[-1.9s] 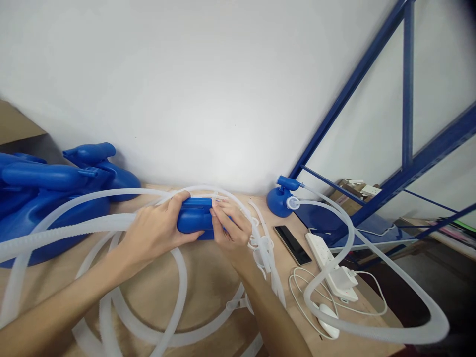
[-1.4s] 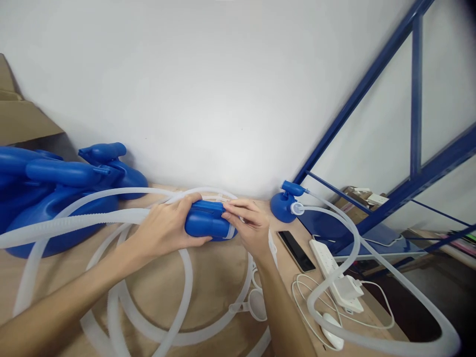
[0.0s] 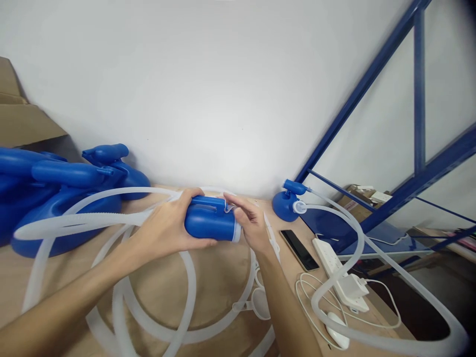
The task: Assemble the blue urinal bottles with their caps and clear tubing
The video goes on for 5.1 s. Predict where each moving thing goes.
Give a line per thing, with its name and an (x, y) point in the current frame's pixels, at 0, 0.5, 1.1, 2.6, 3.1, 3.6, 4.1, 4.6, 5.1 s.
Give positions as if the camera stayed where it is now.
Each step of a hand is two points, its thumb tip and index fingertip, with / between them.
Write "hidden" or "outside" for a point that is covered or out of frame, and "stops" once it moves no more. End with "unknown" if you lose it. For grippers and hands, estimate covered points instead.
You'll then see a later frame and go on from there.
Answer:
blue urinal bottle: (217, 234) (217, 234) (217, 234) (218, 228) (216, 229) (242, 221) (251, 210) (235, 218) (208, 231)
blue receiver cup with clip: (209, 221) (204, 217) (206, 217) (222, 189) (220, 197) (233, 192) (251, 191) (228, 198) (220, 208)
clear cap with strap: (237, 231) (231, 214) (233, 218) (231, 173) (238, 174) (246, 176) (273, 176) (246, 182) (242, 201)
clear corrugated tube: (67, 223) (78, 223) (85, 222) (139, 221) (130, 232) (54, 293) (81, 310) (88, 293) (58, 288)
clear corrugated tube: (191, 288) (191, 288) (191, 288) (191, 288) (191, 288) (191, 288) (191, 288) (191, 288) (145, 259)
left hand: (213, 236)/(201, 193) (213, 229)/(196, 191) (214, 227)/(200, 194) (222, 192)/(218, 194) (210, 220)/(207, 202) (101, 215)/(140, 204) (96, 165)/(133, 151) (151, 176)/(156, 170) (142, 157)/(144, 145)
right hand: (234, 209)/(222, 197) (225, 221)/(227, 187) (223, 229)/(222, 187) (217, 224)/(225, 208) (226, 211)/(225, 210) (247, 205)/(249, 201) (259, 205)/(263, 198) (238, 213)/(245, 203) (256, 196)/(253, 192)

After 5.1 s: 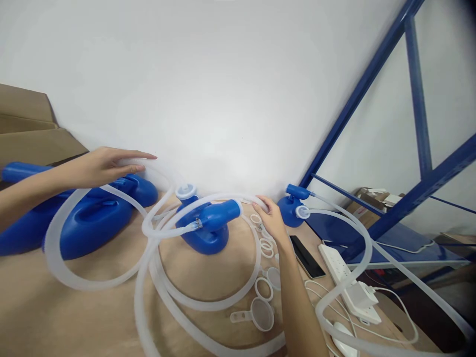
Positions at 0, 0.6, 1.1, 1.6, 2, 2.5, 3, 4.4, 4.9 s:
blue urinal bottle: (206, 235) (162, 223) (161, 234) (189, 242) (201, 251) (206, 257) (206, 257) (214, 241) (210, 236)
blue receiver cup with clip: (219, 214) (193, 204) (188, 212) (202, 215) (209, 216) (226, 211) (189, 230) hidden (189, 193)
clear cap with strap: (239, 207) hidden hidden (223, 203) (228, 206) (219, 208) (209, 211) hidden (196, 175)
clear corrugated tube: (78, 283) (66, 282) (62, 287) (102, 272) (105, 277) (104, 282) (106, 276) hidden (128, 201)
clear corrugated tube: (147, 258) (159, 244) (138, 250) (124, 261) (124, 261) (124, 261) (124, 261) (163, 274) (170, 271)
left hand: (148, 170)/(151, 159) (118, 135)/(117, 140) (105, 140)/(103, 147) (127, 165)/(126, 171) (142, 188)/(141, 193) (154, 200)/(156, 195) (151, 185)/(152, 185) unknown
right hand: (254, 202)/(252, 198) (269, 199)/(266, 199) (243, 209)/(241, 203) (197, 236)/(222, 196) (217, 216)/(221, 203) (240, 206)/(237, 199) (210, 220)/(218, 195) (220, 238)/(226, 233) (208, 242)/(214, 215)

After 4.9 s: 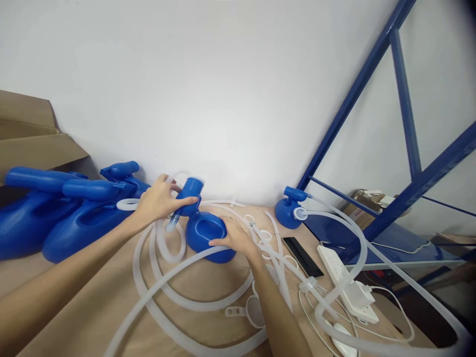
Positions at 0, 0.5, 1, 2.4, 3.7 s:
blue receiver cup with clip: (189, 196) (221, 200) (240, 212) (248, 226) (223, 201)
clear cap with strap: (196, 178) (228, 197) (255, 213) (267, 234) hidden
clear corrugated tube: (130, 204) (159, 191) (146, 201) (145, 201) (138, 214)
left hand: (198, 199)/(183, 194) (225, 202)/(213, 199) (210, 207)/(207, 200) (212, 208)/(208, 208) (213, 205)/(207, 212)
right hand: (208, 245)/(213, 217) (205, 245)/(211, 217) (206, 243)/(213, 212) (208, 233)/(205, 214) (204, 241)/(214, 215)

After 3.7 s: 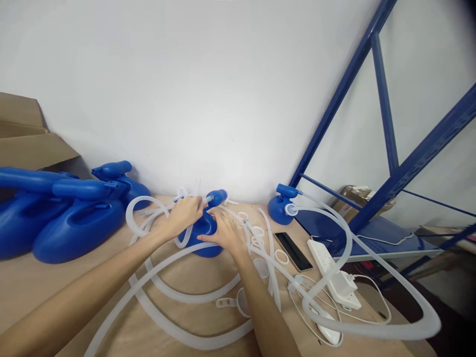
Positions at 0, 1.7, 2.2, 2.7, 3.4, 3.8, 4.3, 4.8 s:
blue urinal bottle: (205, 237) hidden (54, 254) stops
blue receiver cup with clip: (216, 198) hidden (47, 219) stops
clear corrugated tube: (132, 213) hidden hidden (92, 203) stops
clear corrugated tube: (155, 271) (144, 264) (140, 256) (148, 267) (143, 260) stops
blue urinal bottle: (80, 229) (80, 229) (80, 229) (80, 229) (80, 229) (19, 188) (155, 201) (196, 250)
blue receiver cup with clip: (82, 188) (82, 188) (82, 188) (82, 188) (82, 188) (95, 178) (176, 174) (206, 212)
right hand: (197, 237)/(207, 212) (209, 226)/(205, 223) (212, 212)/(209, 207) (208, 230)/(210, 231) (108, 190)/(117, 176) (98, 176)/(112, 174) (183, 174)/(193, 170) (219, 206)/(225, 196)

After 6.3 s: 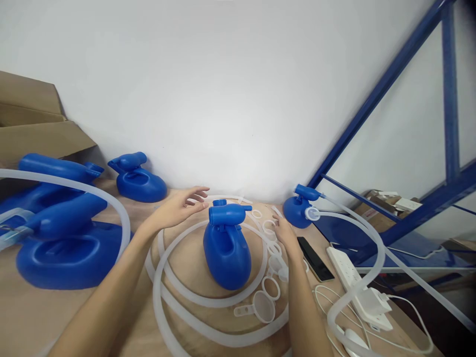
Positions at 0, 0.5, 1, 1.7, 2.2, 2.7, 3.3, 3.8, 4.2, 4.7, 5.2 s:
blue urinal bottle: (227, 255) (227, 255) (227, 255) (226, 251) (226, 251) (228, 250) (222, 259) (220, 261) (226, 267) (217, 257) (221, 268)
white plastic ring: (275, 242) (238, 213) (208, 212) (213, 206) (205, 223) (196, 229) (207, 213) (211, 212) (206, 210) (200, 208) (201, 208)
white plastic ring: hidden hidden hidden hidden hidden hidden (275, 248) (275, 248) (275, 248) (275, 248) (270, 235)
left hand: (210, 203)/(211, 190) (242, 222)/(246, 197) (211, 202)/(218, 195) (218, 205)/(215, 181) (219, 211)/(217, 203) (200, 227)/(202, 228) (213, 208)/(217, 199) (211, 198)/(220, 197) (221, 217)/(225, 200) (212, 214)/(216, 201) (232, 245)/(226, 206)
right hand: (276, 224)/(271, 215) (250, 203)/(242, 194) (232, 211)/(234, 199) (236, 208)/(238, 201) (236, 208)/(237, 201) (238, 207)/(240, 201) (233, 212)/(234, 204) (230, 212)/(231, 204) (231, 214)/(229, 207) (266, 228)/(265, 222) (275, 241)/(273, 236)

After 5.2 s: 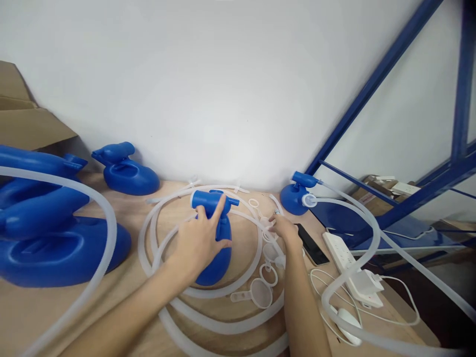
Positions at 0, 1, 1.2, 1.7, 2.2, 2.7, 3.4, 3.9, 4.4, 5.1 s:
blue urinal bottle: (215, 260) (203, 234) stops
blue receiver cup with clip: (211, 202) (227, 206) (225, 205) (223, 204) (222, 203) (223, 203) (224, 200) (220, 194) (223, 186) (230, 187)
white plastic ring: (266, 224) (249, 210) stops
clear cap with strap: hidden hidden hidden hidden hidden (266, 223) (265, 222) (267, 202) (235, 203) (276, 187)
left hand: (227, 235)/(219, 197) (218, 220)/(216, 215) (217, 218)/(216, 211) (216, 217)/(213, 212) (215, 216)/(211, 211) (216, 216)/(211, 211) (231, 217)/(225, 189) (220, 203)/(221, 190) (226, 215)/(223, 208) (216, 202)/(227, 187)
right hand: (272, 229)/(270, 224) (247, 214)/(250, 219) (245, 212)/(247, 207) (230, 215)/(233, 202) (230, 215)/(231, 195) (229, 215)/(234, 189) (263, 222)/(263, 215) (264, 199)/(262, 200) (231, 198)/(227, 197) (278, 182)/(273, 175)

